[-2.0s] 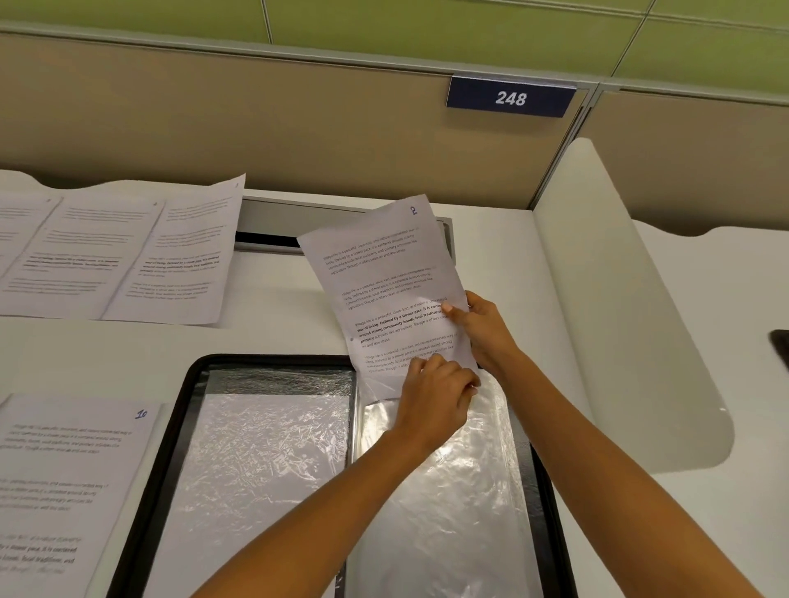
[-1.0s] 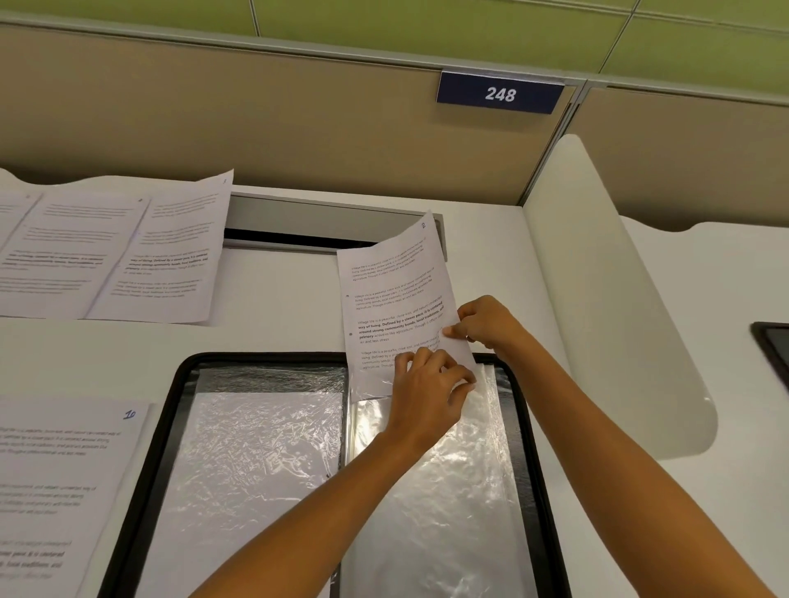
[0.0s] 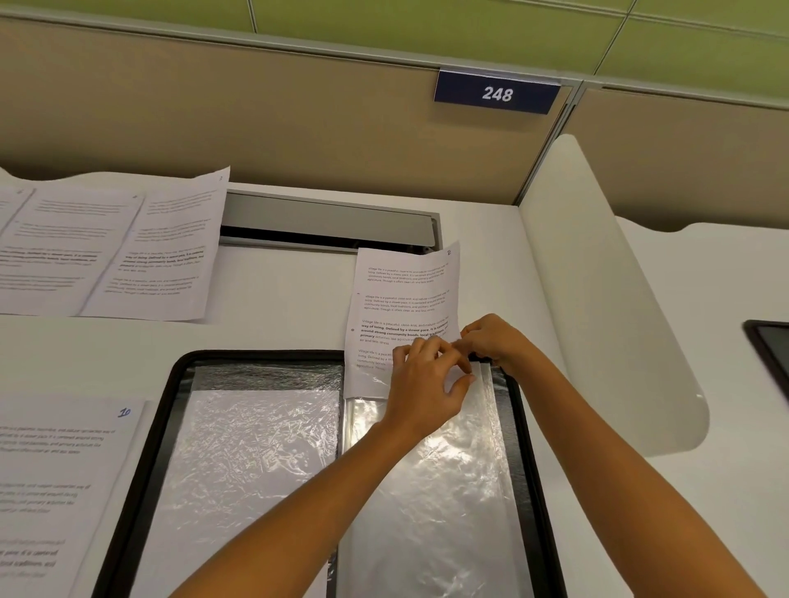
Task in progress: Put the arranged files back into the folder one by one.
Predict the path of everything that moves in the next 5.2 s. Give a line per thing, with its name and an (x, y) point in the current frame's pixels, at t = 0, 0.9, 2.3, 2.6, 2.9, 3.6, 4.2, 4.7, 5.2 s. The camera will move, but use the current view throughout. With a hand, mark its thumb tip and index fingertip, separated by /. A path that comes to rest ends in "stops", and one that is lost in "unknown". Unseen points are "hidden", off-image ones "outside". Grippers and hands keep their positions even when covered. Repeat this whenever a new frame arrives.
printed sheet numbered 2: (403, 321) (416, 332) (409, 348) (406, 349) (409, 353) (412, 360) (410, 360) (407, 359) (409, 374)
left hand: (470, 373)/(466, 365) (367, 294)/(342, 287) (355, 307)/(354, 299) (351, 311)/(351, 300) (357, 306)/(358, 294) (422, 349)/(455, 316) (474, 360)/(480, 355) (455, 341)/(489, 321) (466, 340)/(499, 312)
right hand: (459, 357)/(480, 345) (471, 370)/(464, 361) (460, 308)/(460, 308) (453, 328)/(451, 326) (462, 360)/(469, 359) (473, 376)/(476, 377) (480, 425)/(492, 426) (475, 406)/(486, 414) (471, 385)/(475, 391)

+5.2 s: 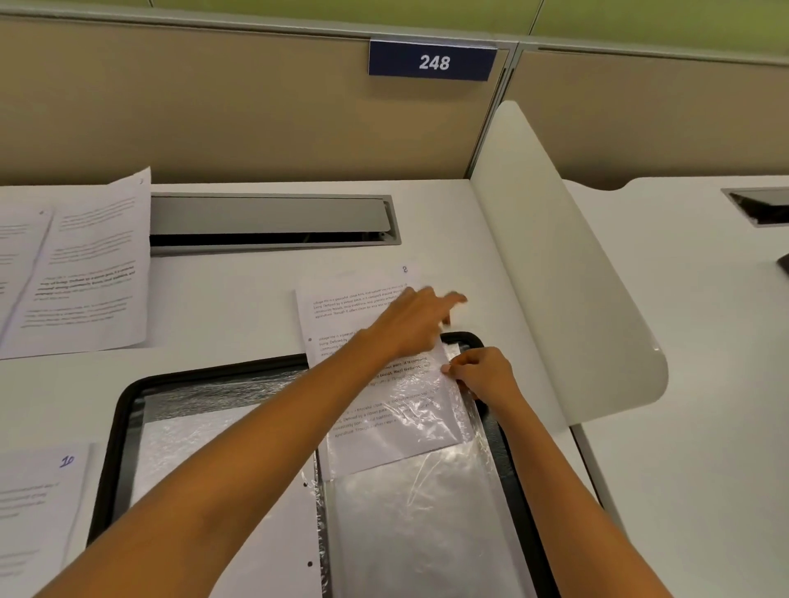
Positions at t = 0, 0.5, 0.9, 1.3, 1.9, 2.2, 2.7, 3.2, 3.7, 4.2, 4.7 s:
printed sheet numbered 2: (380, 367) (390, 372) (394, 398) (398, 439) (401, 439) (402, 436) (402, 440) (409, 473) (414, 495) (415, 499) (419, 502)
clear plastic sleeve: (417, 469) (414, 462) (411, 468) (411, 468) (416, 473) (417, 474) (416, 470) (415, 471) (418, 481) stops
left hand: (433, 325)/(462, 292) (369, 286)/(360, 277) (370, 289)/(371, 297) (373, 329)/(372, 330) (355, 380)/(350, 333) (354, 373)/(349, 352) (370, 362)/(363, 357) (362, 357)/(359, 351) (363, 354)/(361, 351) (377, 367)/(376, 364) (390, 369)/(383, 374)
right hand: (444, 369)/(448, 375) (450, 325)/(452, 328) (401, 297)/(391, 279) (390, 326)/(383, 328) (391, 329)/(383, 327) (388, 330)/(379, 330) (386, 339)/(375, 332) (384, 355)/(365, 362) (388, 361)/(381, 353) (404, 357)/(401, 364) (410, 358)/(407, 367)

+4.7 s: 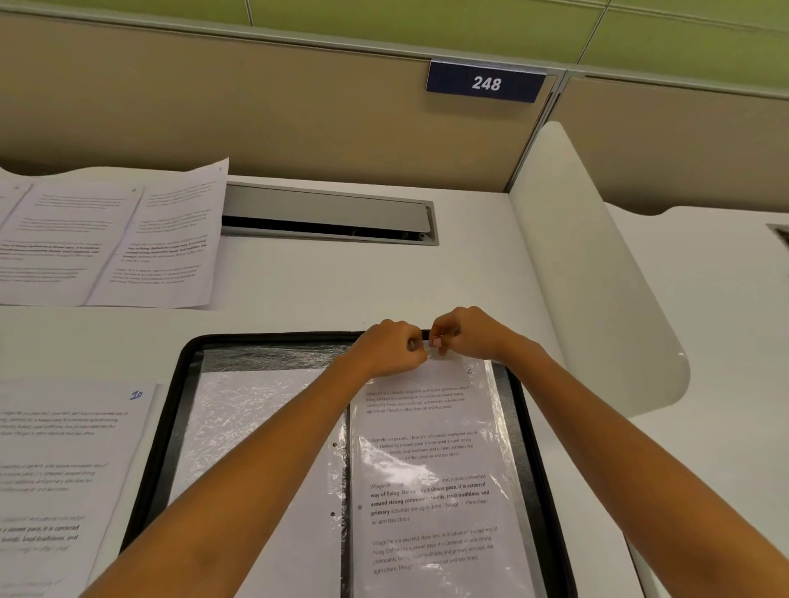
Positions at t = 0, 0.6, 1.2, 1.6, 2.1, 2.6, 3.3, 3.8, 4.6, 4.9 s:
printed sheet numbered 2: (436, 476) (434, 477) (439, 477) (438, 474) (436, 480) (437, 485) (386, 492) (279, 472) (265, 494) (272, 464)
clear plastic sleeve: (439, 466) (438, 467) (442, 467) (441, 466) (440, 470) (442, 478) (386, 481) (279, 465) (267, 483) (273, 450)
left hand: (421, 351)/(413, 356) (417, 346)/(415, 351) (389, 335)/(392, 333) (420, 401)/(414, 365) (423, 388)/(415, 368) (438, 385)/(432, 377) (360, 314)/(375, 347) (251, 352)/(247, 360) (226, 373)/(219, 330) (269, 381)/(264, 345)
right hand: (439, 343)/(436, 351) (442, 343)/(435, 347) (482, 341)/(465, 342) (476, 347)/(471, 337) (483, 352)/(486, 344) (476, 381)/(488, 387) (359, 360)/(370, 372) (295, 368)/(286, 365) (220, 445)/(254, 400) (265, 412)/(284, 375)

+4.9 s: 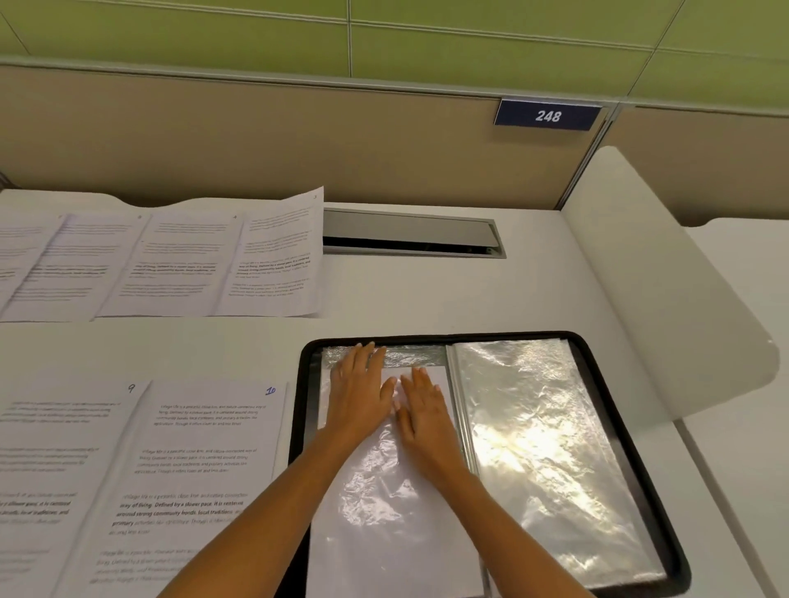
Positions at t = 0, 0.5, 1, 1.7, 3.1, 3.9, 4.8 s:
printed sheet numbered 3: (275, 259) (275, 259) (275, 259) (279, 253) (565, 273) (550, 251) (488, 259)
clear plastic sleeve: (549, 456) (549, 456) (549, 456) (549, 456) (549, 456) (558, 418) (543, 417)
left hand: (389, 376)/(380, 345) (357, 354)/(328, 347) (272, 314)/(247, 295) (264, 304)/(252, 284) (472, 338)/(469, 330) (485, 341)/(483, 341) (482, 359)/(478, 354)
right hand: (395, 400)/(402, 370) (462, 341)/(464, 325) (340, 282)/(349, 280) (323, 267)/(325, 267) (618, 289)/(611, 277) (600, 269)/(593, 259) (540, 255)/(533, 251)

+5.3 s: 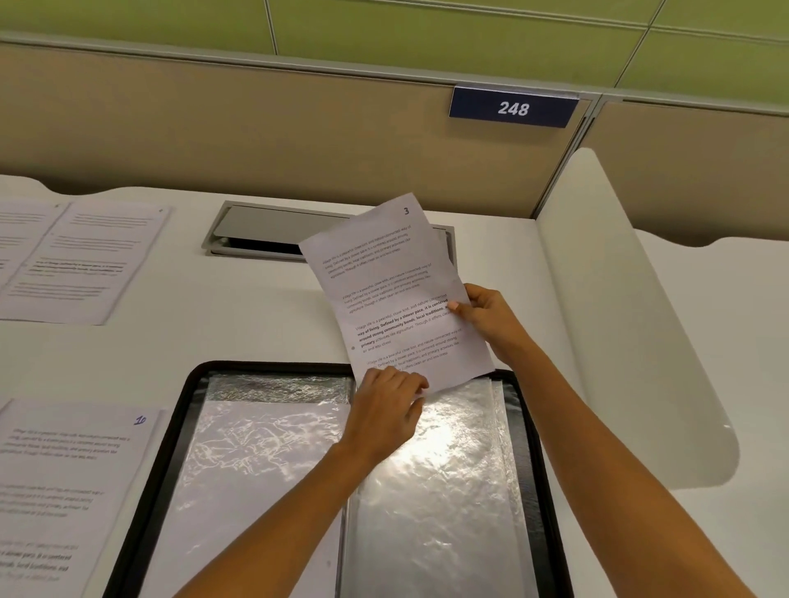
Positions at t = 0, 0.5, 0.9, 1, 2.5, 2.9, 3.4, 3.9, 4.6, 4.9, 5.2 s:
printed sheet numbered 3: (397, 298) (401, 303) (404, 313) (404, 312) (419, 345) (422, 359) (421, 354) (420, 353) (431, 405) (428, 407) (427, 424)
left hand: (423, 402)/(425, 388) (469, 411)/(478, 398) (459, 414)/(472, 391) (459, 404)/(471, 389) (370, 317)/(360, 315) (372, 328)/(367, 328) (378, 340)/(357, 320) (488, 405)/(480, 389) (483, 359)/(480, 347) (420, 322)/(414, 290) (407, 318)/(408, 320)
right hand: (450, 303)/(443, 297) (451, 310)/(446, 304) (452, 314)/(448, 308) (452, 316)/(448, 310) (469, 367)/(472, 365) (472, 341)/(467, 336) (471, 320)/(465, 313) (471, 321)/(465, 314) (483, 368)/(475, 365) (480, 369)/(475, 365) (471, 334)/(468, 332)

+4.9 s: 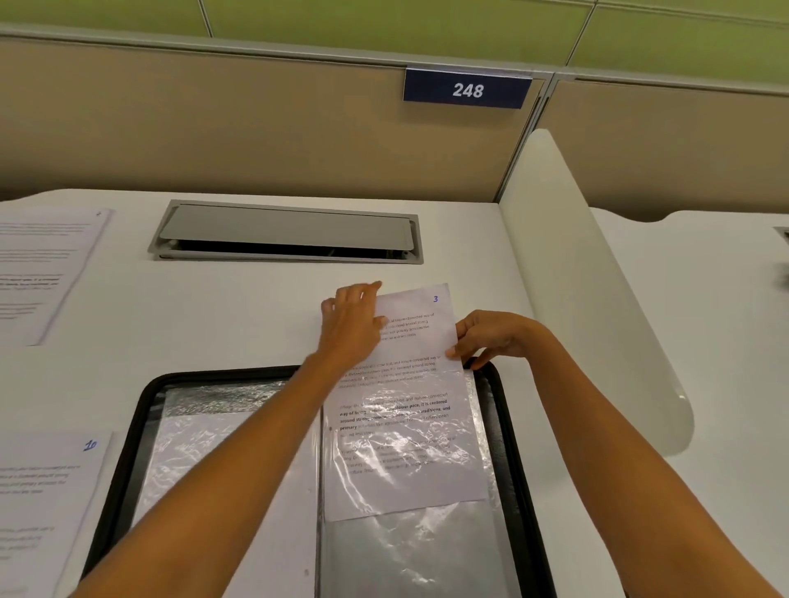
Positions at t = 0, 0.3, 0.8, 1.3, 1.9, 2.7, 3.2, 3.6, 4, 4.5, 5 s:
printed sheet numbered 3: (399, 401) (400, 418) (402, 464) (405, 493) (412, 534) (415, 538) (417, 537) (420, 537) (384, 558) (203, 578) (225, 559)
clear plastic sleeve: (413, 488) (413, 488) (413, 488) (412, 494) (417, 517) (421, 525) (423, 524) (424, 523) (387, 539) (217, 556) (237, 538)
left hand: (386, 316)/(379, 283) (372, 312)/(375, 314) (381, 351)/(375, 347) (386, 387)/(383, 375) (375, 377)/(378, 375) (404, 402)/(413, 379) (429, 392)/(433, 389) (428, 373)/(431, 369) (367, 328)/(358, 329) (184, 339)/(203, 362) (183, 392)/(187, 389)
right hand: (449, 358)/(445, 354) (438, 324)/(436, 322) (431, 344)/(423, 343) (421, 371)/(412, 370) (414, 386)/(409, 382) (443, 384)/(429, 385) (459, 378)/(471, 364) (451, 432)/(457, 438) (387, 429)/(393, 442) (147, 433)/(163, 451) (229, 428)/(236, 418)

